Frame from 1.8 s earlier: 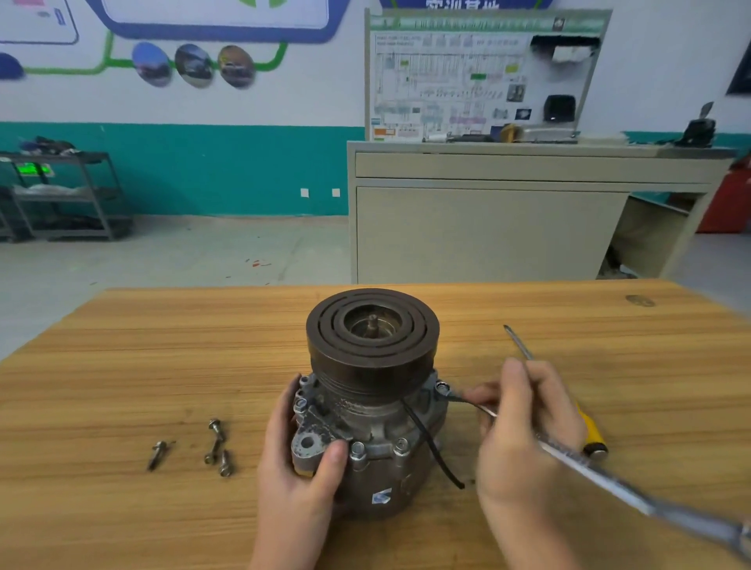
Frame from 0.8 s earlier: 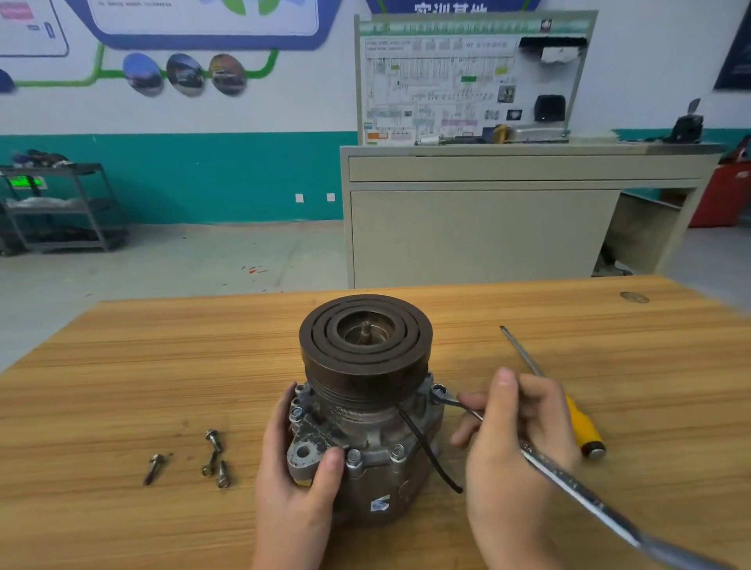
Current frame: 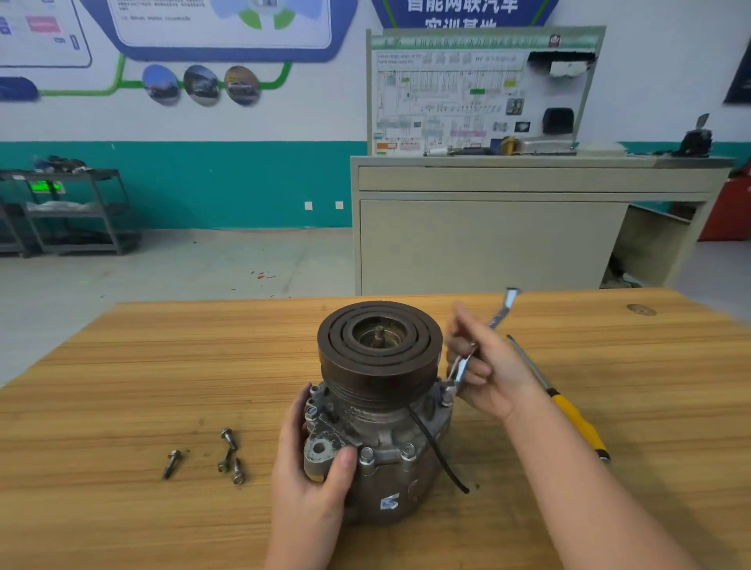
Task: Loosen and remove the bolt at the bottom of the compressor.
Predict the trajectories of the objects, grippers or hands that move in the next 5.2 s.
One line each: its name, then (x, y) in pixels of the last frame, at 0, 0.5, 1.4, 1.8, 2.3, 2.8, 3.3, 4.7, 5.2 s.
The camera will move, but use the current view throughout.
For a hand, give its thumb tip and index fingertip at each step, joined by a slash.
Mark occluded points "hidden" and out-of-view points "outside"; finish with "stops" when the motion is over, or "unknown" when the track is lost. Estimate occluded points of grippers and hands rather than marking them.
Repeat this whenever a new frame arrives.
silver offset ring wrench: (481, 338) (524, 380) (533, 386) (532, 389) (537, 389) (537, 392) (542, 396) (535, 389) (528, 385)
right hand: (460, 305)/(454, 327) (438, 403)/(443, 389) (441, 406)/(436, 384) (433, 400)/(441, 387) (437, 399)/(442, 385) (439, 411)/(436, 385) (435, 403)/(433, 387) (438, 401)/(439, 391) (437, 402)/(443, 387)

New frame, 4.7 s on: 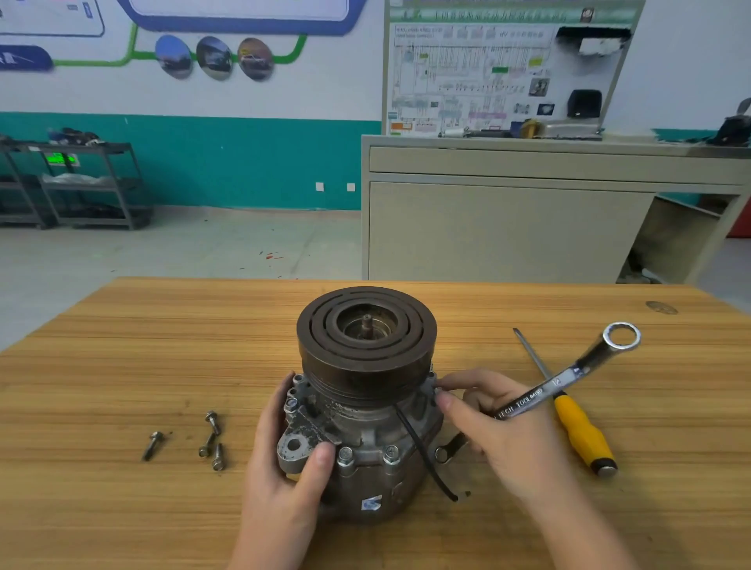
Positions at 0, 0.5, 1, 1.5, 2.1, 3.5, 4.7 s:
silver offset ring wrench: (540, 394) (532, 389) (537, 392) (540, 397) (545, 395) (543, 400) (576, 422)
silver hex bolt: (439, 391) (439, 391) (439, 392) (438, 392) (439, 393) (437, 392) (454, 455)
left hand: (334, 449)/(297, 373) (333, 449)/(297, 374) (334, 448)/(298, 374) (336, 448)/(297, 374) (332, 449)/(296, 374) (334, 450)/(296, 376) (380, 490)/(340, 400)
right hand: (430, 399)/(432, 388) (428, 401)/(437, 384) (432, 393)/(431, 379) (427, 397)/(428, 385) (436, 398)/(431, 383) (431, 400)/(435, 387) (449, 456)/(437, 450)

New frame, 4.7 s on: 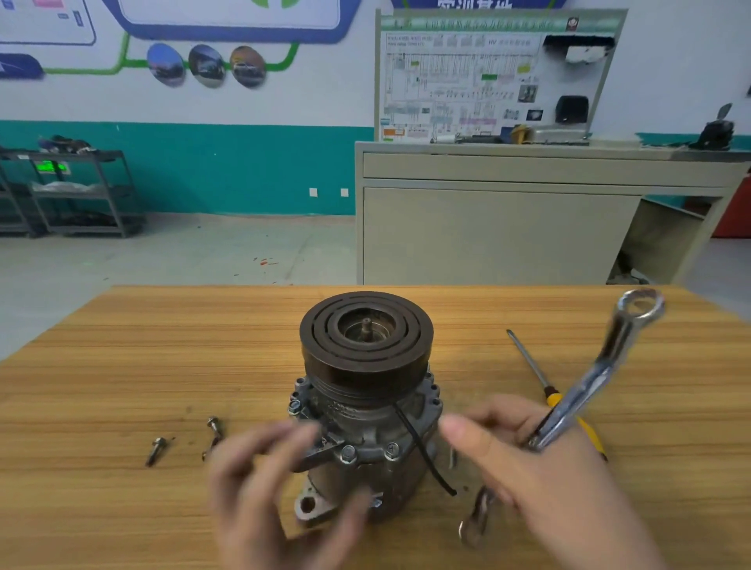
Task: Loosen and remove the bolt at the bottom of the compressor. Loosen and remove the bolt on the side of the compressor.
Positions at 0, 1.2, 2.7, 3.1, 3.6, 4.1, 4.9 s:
silver offset ring wrench: (563, 414) outside (593, 555) (556, 538) (496, 342) (599, 448) (495, 326)
metal compressor with pulley: (365, 405) (365, 405) (365, 423) (366, 414) stops
silver hex bolt: (452, 452) hidden (170, 478) stops
silver hex bolt: (392, 450) (392, 450) (443, 408) (437, 403) (444, 389) (439, 401) (438, 405)
left hand: (384, 482)/(345, 398) (241, 435)/(203, 403) (395, 502)/(281, 395) (368, 495)/(305, 362) (363, 487)/(307, 367) (365, 490)/(303, 370) (368, 503)/(299, 367)
right hand: (447, 448)/(436, 444) (417, 484)/(407, 451) (514, 416)/(477, 405) (504, 407)/(508, 402) (467, 310)/(439, 306) (517, 381)/(530, 372) (465, 288)/(448, 296)

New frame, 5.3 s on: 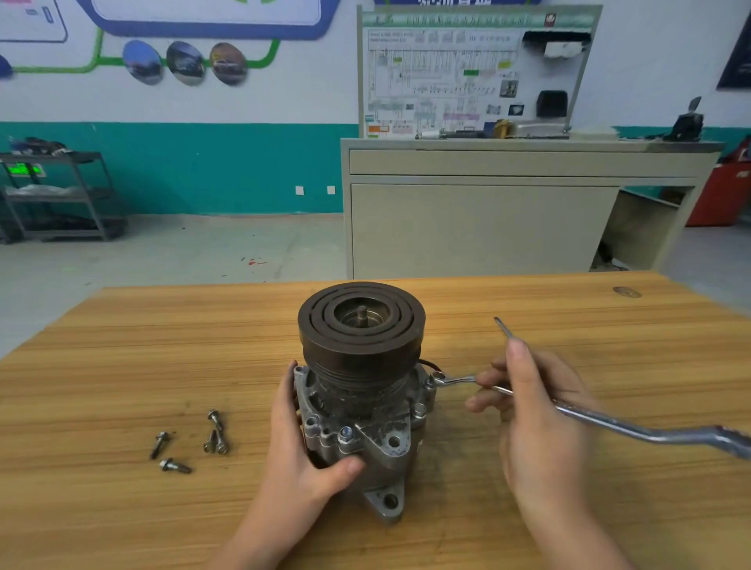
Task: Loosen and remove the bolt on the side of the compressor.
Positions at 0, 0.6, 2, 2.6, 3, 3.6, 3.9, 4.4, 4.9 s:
silver offset ring wrench: (587, 416) (573, 389) (556, 456) (514, 348) (567, 404) (566, 389) (509, 321) (477, 358) (475, 372)
right hand: (523, 341)/(497, 355) (506, 328)/(493, 360) (494, 347)/(472, 378) (492, 303)/(473, 328) (545, 336)/(518, 354) (502, 328)/(486, 352) (486, 281)/(482, 298) (423, 388)/(427, 374) (422, 387)/(420, 371)

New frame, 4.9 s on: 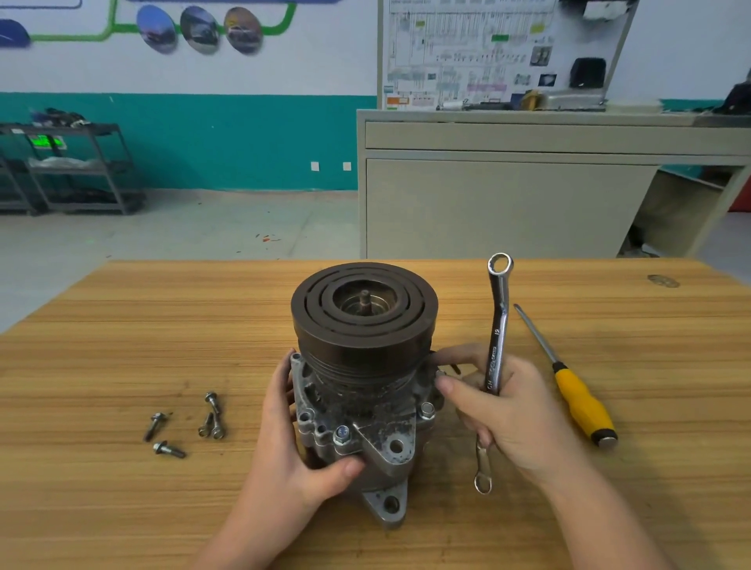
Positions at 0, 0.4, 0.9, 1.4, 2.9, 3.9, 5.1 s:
silver offset ring wrench: (493, 369) (495, 370) (500, 369) (501, 373) (496, 378) (500, 381) (500, 390)

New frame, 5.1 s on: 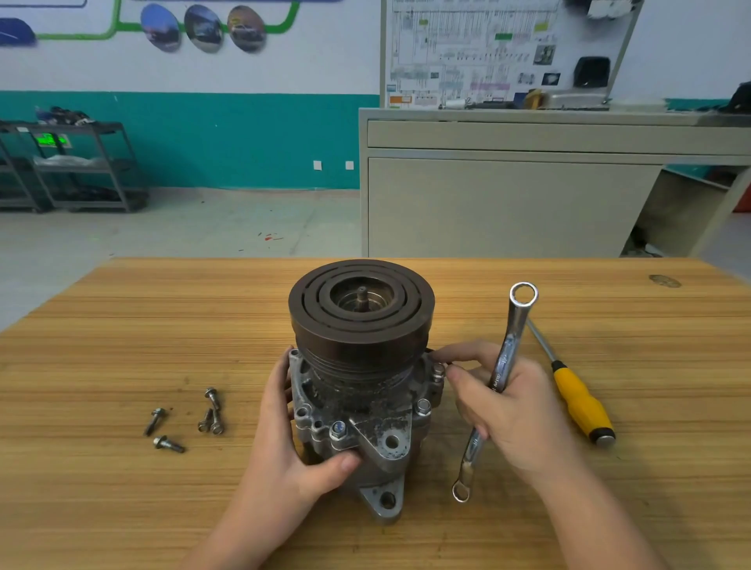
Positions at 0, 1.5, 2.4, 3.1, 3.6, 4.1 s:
right hand: (440, 375)/(431, 358) (436, 380)/(434, 364) (429, 372)/(429, 361) (432, 379)/(442, 363) (423, 375)/(439, 365) (423, 380)/(433, 361)

